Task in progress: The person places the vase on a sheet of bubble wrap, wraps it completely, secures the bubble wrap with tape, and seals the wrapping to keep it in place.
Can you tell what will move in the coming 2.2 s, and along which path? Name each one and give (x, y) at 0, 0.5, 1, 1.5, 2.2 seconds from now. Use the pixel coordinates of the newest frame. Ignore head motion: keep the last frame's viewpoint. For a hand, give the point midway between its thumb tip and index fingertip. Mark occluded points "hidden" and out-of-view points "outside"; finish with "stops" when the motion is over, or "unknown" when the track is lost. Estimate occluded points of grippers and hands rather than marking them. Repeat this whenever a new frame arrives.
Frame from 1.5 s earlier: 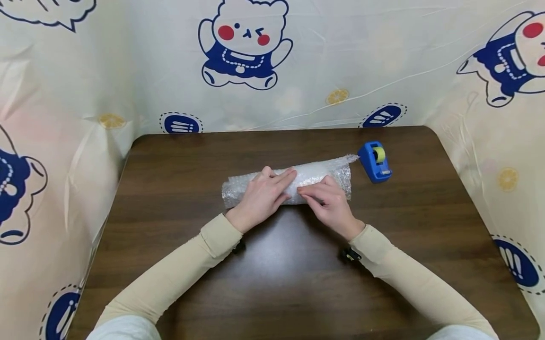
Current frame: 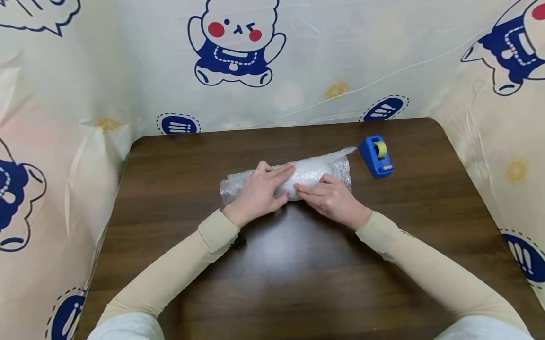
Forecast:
right hand: (292, 197) (292, 196) (297, 196) (301, 201) (292, 182)

